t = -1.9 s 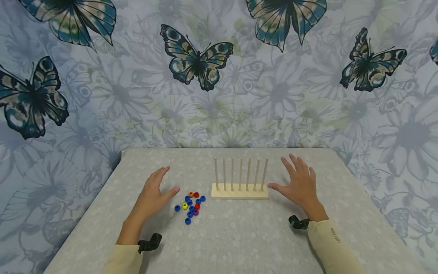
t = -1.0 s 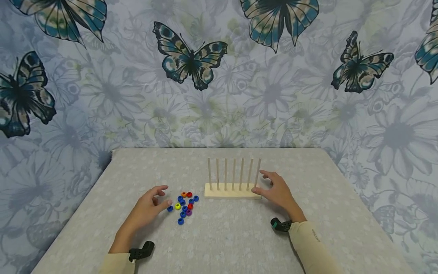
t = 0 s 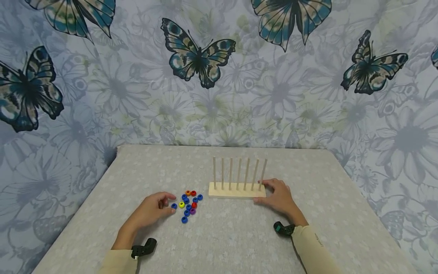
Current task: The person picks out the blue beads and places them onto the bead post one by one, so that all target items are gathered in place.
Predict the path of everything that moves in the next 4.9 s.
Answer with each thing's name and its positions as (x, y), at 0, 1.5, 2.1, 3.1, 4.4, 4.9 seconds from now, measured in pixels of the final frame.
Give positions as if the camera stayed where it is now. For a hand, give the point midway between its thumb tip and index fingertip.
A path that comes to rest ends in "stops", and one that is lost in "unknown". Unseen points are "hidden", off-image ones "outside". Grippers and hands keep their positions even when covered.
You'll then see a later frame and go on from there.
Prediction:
blue bead: (174, 206) (175, 192) (176, 169) (201, 151) (215, 155) (215, 157)
left hand: (170, 205) (173, 191) (173, 169) (198, 151) (212, 155) (213, 157)

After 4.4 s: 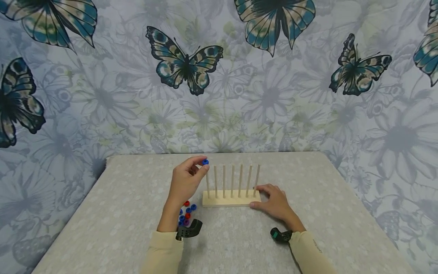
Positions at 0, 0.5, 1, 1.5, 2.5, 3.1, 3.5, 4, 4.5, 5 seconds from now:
blue bead: (205, 162) (206, 164) (206, 167) (208, 197) stops
left hand: (203, 162) (204, 165) (203, 168) (202, 167) (179, 166) (167, 182) (161, 193) (166, 207) (171, 225) (172, 233)

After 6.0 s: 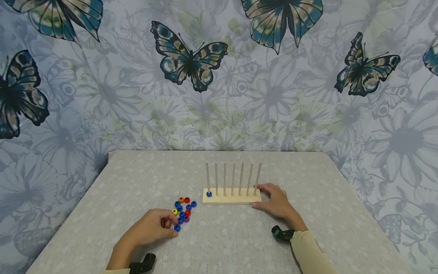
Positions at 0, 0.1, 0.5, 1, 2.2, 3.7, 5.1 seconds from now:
blue bead: (177, 228) (177, 228) (178, 228) (178, 227) (174, 213) (191, 169) (205, 159)
left hand: (172, 230) (172, 230) (172, 231) (172, 230) (169, 214) (186, 171) (201, 160)

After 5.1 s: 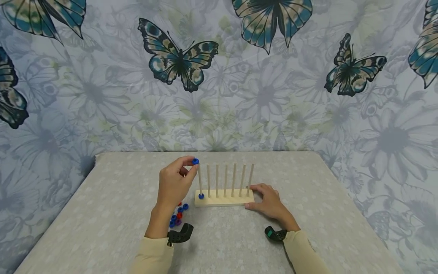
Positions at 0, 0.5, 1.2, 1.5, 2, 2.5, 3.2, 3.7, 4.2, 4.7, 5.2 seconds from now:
blue bead: (195, 161) (198, 162) (198, 164) (197, 165) (198, 166) (199, 196) stops
left hand: (192, 162) (194, 163) (194, 164) (194, 165) (194, 165) (195, 166) (190, 163) (185, 168) (172, 171) (163, 181) (159, 193)

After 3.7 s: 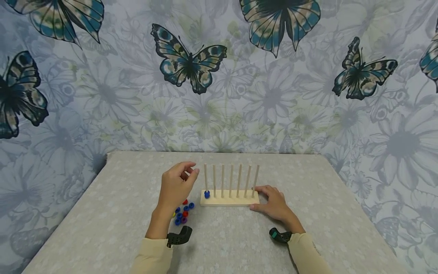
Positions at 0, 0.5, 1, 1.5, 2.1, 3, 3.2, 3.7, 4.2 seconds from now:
left hand: (192, 167) (180, 170) (171, 180) (166, 190) (167, 202) (172, 218) (172, 219) (172, 223) (173, 223)

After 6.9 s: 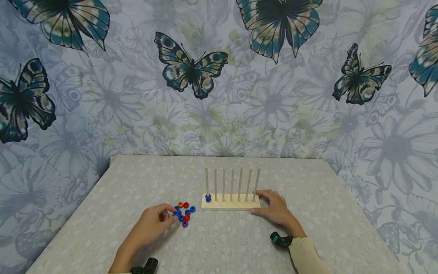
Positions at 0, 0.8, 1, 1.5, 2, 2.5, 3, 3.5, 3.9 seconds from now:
blue bead: (177, 214) (174, 204) (175, 202) (172, 195) (175, 186) (183, 176) (192, 169) (198, 165) (200, 165)
left hand: (172, 215) (171, 204) (171, 203) (168, 196) (172, 188) (179, 178) (188, 172) (195, 167) (197, 166)

